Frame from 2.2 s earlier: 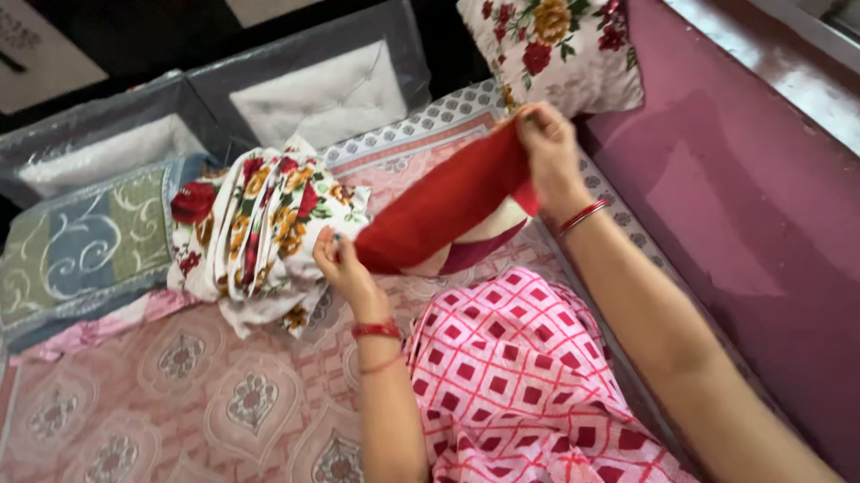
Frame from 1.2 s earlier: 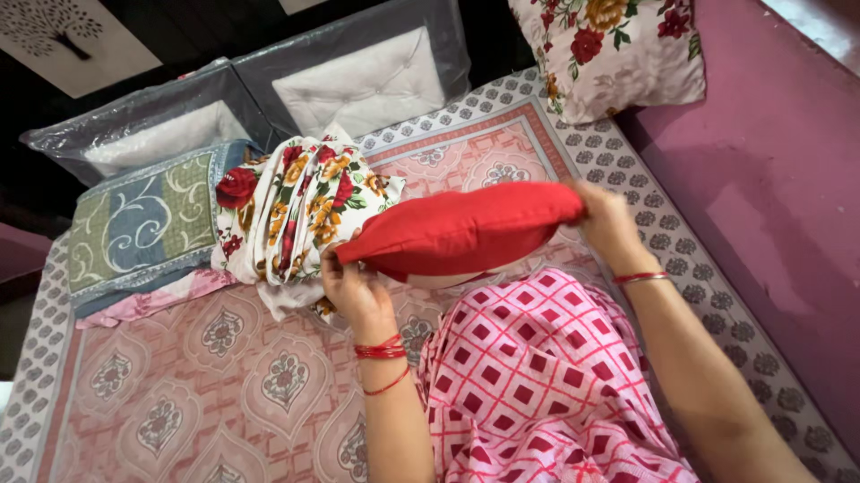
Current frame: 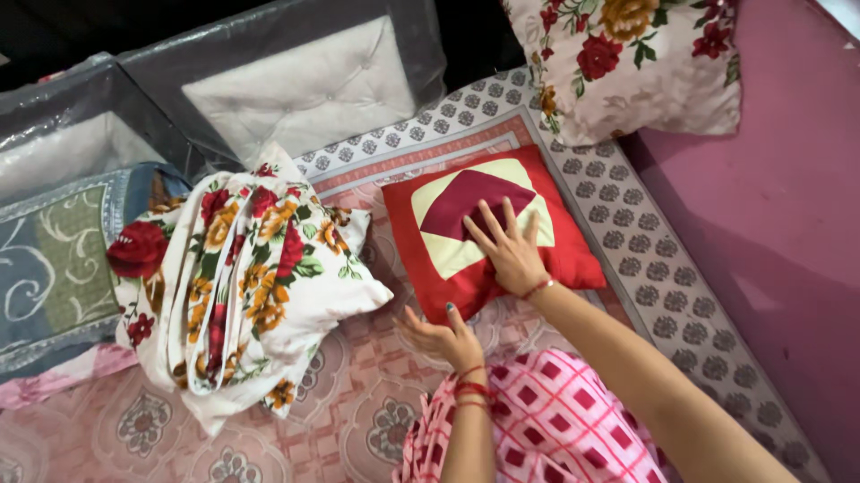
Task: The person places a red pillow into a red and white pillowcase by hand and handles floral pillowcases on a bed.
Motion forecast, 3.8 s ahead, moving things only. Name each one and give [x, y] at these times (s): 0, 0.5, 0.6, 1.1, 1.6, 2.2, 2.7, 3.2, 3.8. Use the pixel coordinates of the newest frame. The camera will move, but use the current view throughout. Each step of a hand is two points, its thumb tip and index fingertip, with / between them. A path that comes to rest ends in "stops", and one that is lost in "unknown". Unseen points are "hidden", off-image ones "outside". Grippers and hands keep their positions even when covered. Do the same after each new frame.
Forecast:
red pillow with cream and maroon patch: [484, 225] [478, 216] [476, 223] [501, 279] [479, 229] [469, 211] [474, 232] [501, 302] [526, 204]
left hand: [451, 303]/[405, 307] [472, 302]/[430, 293] [487, 302]/[437, 291] [506, 335]/[472, 291] [479, 298]/[458, 260] [454, 238]/[444, 217] [455, 273]/[457, 263] [492, 339]/[483, 314] [489, 329]/[449, 315]
right hand: [502, 260]/[467, 218] [477, 217]/[463, 199] [477, 234]/[471, 227] [505, 337]/[492, 299] [540, 276]/[525, 239] [504, 258]/[490, 210] [514, 287]/[504, 247] [516, 352]/[512, 320] [510, 233]/[519, 224]

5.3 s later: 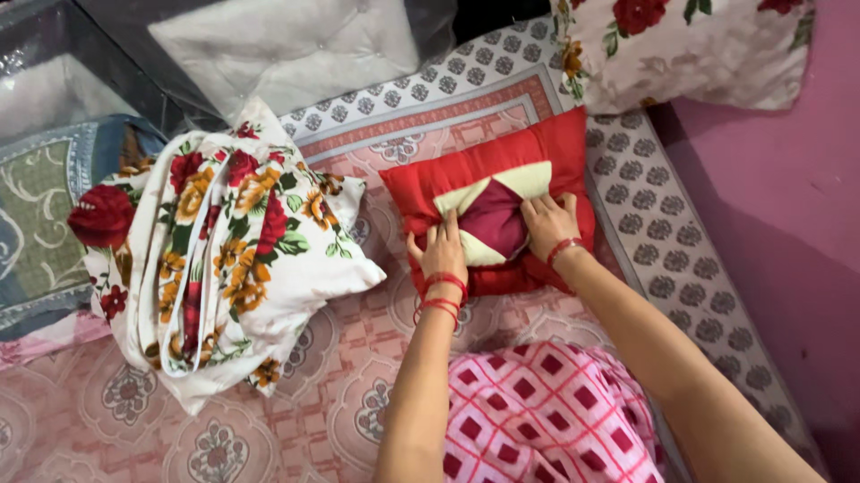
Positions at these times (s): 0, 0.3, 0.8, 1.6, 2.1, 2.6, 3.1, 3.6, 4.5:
red pillow with cream and maroon patch: [493, 212] [507, 260] [499, 214] [487, 215] [481, 218] [486, 217] [470, 205] [501, 276] [530, 276]
left hand: [455, 236]/[451, 209] [479, 327]/[468, 281] [507, 333]/[445, 320] [438, 293]/[435, 295] [432, 301]/[432, 305] [461, 290]/[433, 297] [466, 294]/[415, 288] [393, 300]/[352, 279] [355, 222]/[344, 227]
right hand: [533, 229]/[525, 210] [543, 289]/[536, 261] [541, 238]/[539, 214] [499, 255]/[497, 207] [447, 238]/[453, 194] [465, 229]/[462, 190] [530, 192]/[545, 159] [605, 281]/[596, 234] [741, 238]/[749, 235]

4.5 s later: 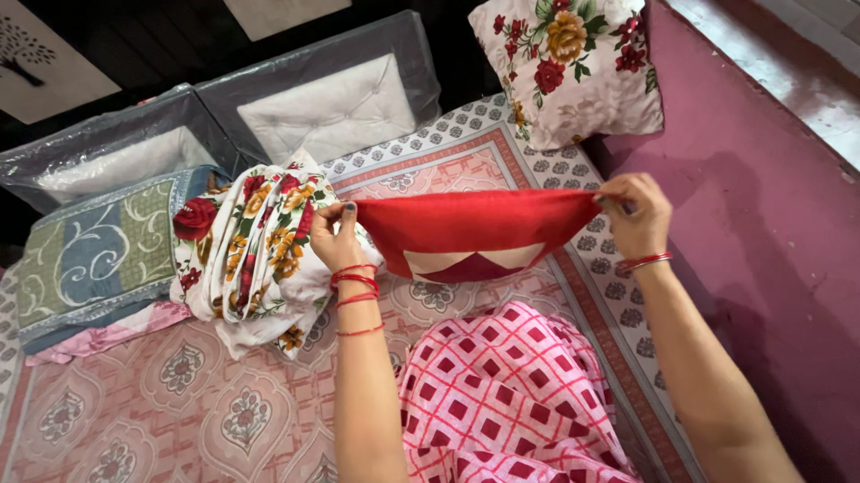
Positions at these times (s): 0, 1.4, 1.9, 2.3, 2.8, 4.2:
red pillow with cream and maroon patch: [470, 235] [453, 299] [455, 191] [477, 217] [468, 229] [485, 203]
left hand: [352, 207]/[345, 210] [427, 261]/[434, 240] [453, 231]/[439, 201] [468, 231]/[455, 175] [481, 247]/[470, 209] [456, 219]/[433, 195]
right hand: [601, 197]/[602, 192] [449, 244]/[474, 191] [470, 236]/[490, 199] [477, 238]/[467, 232] [469, 206]/[474, 205] [544, 182]/[537, 169]

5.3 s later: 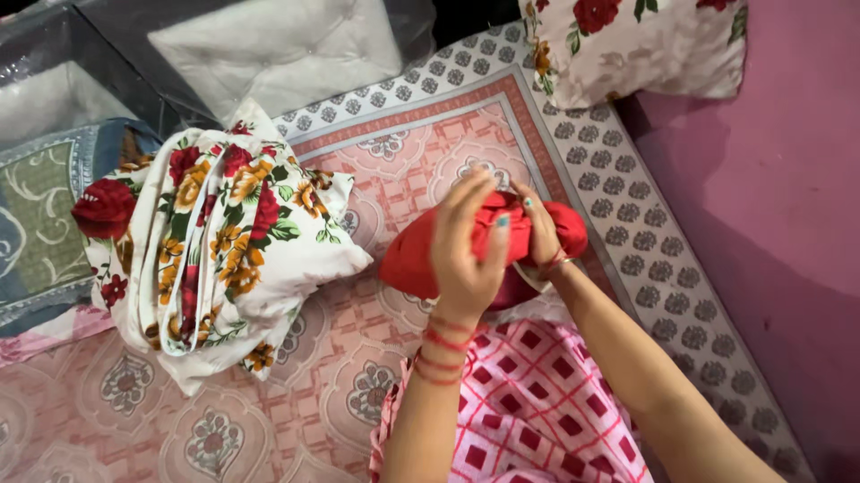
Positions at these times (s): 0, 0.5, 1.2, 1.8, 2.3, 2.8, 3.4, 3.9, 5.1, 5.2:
red pillow with cream and maroon patch: [490, 252] [503, 249] [527, 219] [515, 211] [502, 220] [512, 215] [519, 219] [510, 203] [460, 228] [462, 223]
left hand: [497, 231]/[483, 192] [466, 231]/[456, 210] [440, 239]/[412, 233] [456, 236]/[435, 217] [455, 234]/[393, 190] [484, 191]/[459, 164] [432, 213]/[408, 184] [482, 229]/[467, 168] [444, 210]/[433, 183] [438, 205]/[432, 182]
right hand: [529, 205]/[512, 187] [615, 170]/[586, 115] [615, 186]/[595, 179] [731, 174]/[681, 122] [503, 184]/[489, 163] [553, 149]/[510, 129] [550, 178]/[529, 164] [675, 154]/[602, 142] [493, 188]/[486, 147] [557, 151]/[500, 121]

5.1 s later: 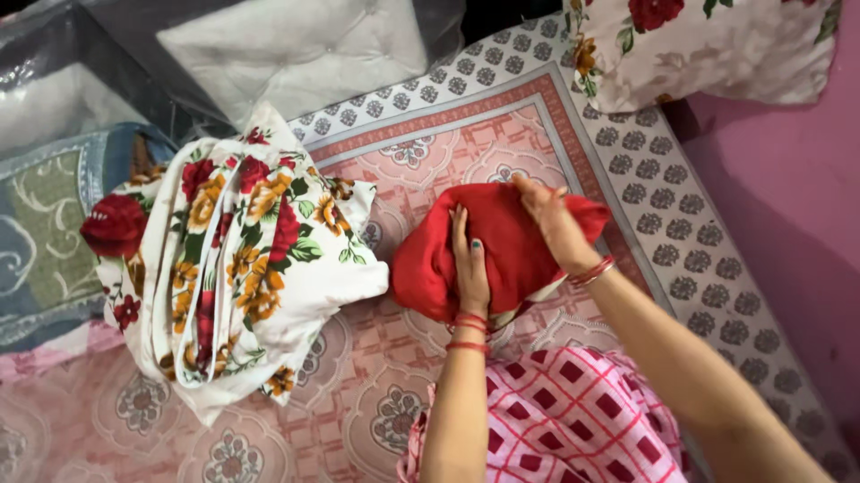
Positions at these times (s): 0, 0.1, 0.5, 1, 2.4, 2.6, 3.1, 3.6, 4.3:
red pillow with cream and maroon patch: [490, 252] [492, 245] [486, 247] [523, 240] [524, 238] [518, 238] [538, 235] [542, 191] [527, 240]
left hand: [474, 233]/[462, 203] [467, 227]/[459, 199] [461, 223]/[465, 199] [490, 271]/[450, 219] [517, 224]/[495, 200] [509, 226]/[497, 203] [463, 294]/[487, 280] [448, 295]/[445, 278] [473, 304]/[449, 305]
right hand: [526, 211]/[520, 166] [608, 182]/[540, 143] [491, 220]/[481, 189] [644, 173]/[567, 166] [572, 180]/[538, 157] [603, 203]/[570, 128] [537, 223]/[527, 181] [602, 161]/[631, 127] [488, 236]/[496, 191]

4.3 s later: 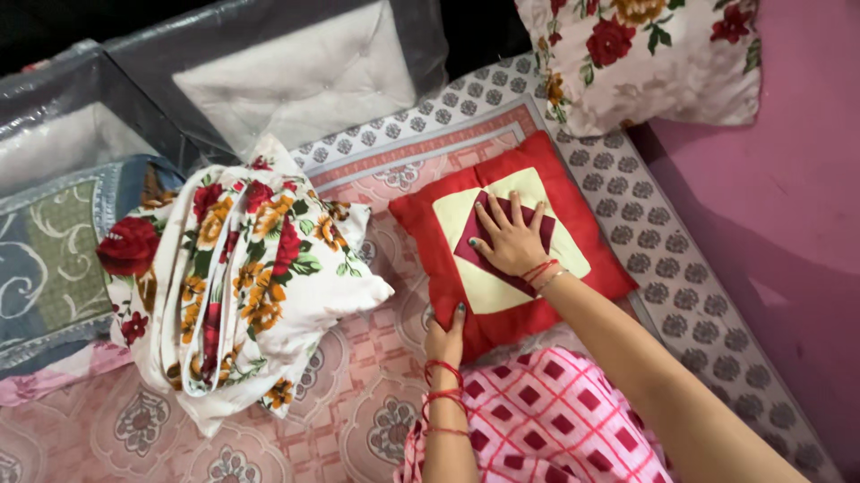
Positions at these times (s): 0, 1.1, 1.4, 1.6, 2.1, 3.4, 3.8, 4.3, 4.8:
red pillow with cream and maroon patch: [508, 244] [510, 242] [509, 253] [507, 253] [502, 244] [509, 215] [510, 214] [594, 257] [580, 395]
white floral pillowcase: [210, 275] [210, 275] [210, 275] [210, 275] [210, 275] [210, 275] [210, 275] [184, 245] [412, 191]
left hand: [461, 307]/[440, 310] [481, 211]/[468, 187] [448, 209]/[419, 196] [436, 237]/[407, 225] [456, 316]/[435, 299] [335, 327]/[331, 317] [235, 345]/[226, 328] [132, 269]/[95, 248] [300, 117]/outside
right hand: [471, 240]/[477, 200] [485, 183]/[482, 157] [513, 169]/[526, 150] [527, 187]/[540, 161] [597, 272]/[606, 256] [508, 319]/[500, 248] [551, 228]/[578, 231] [653, 338]/[643, 307] outside/[724, 478]

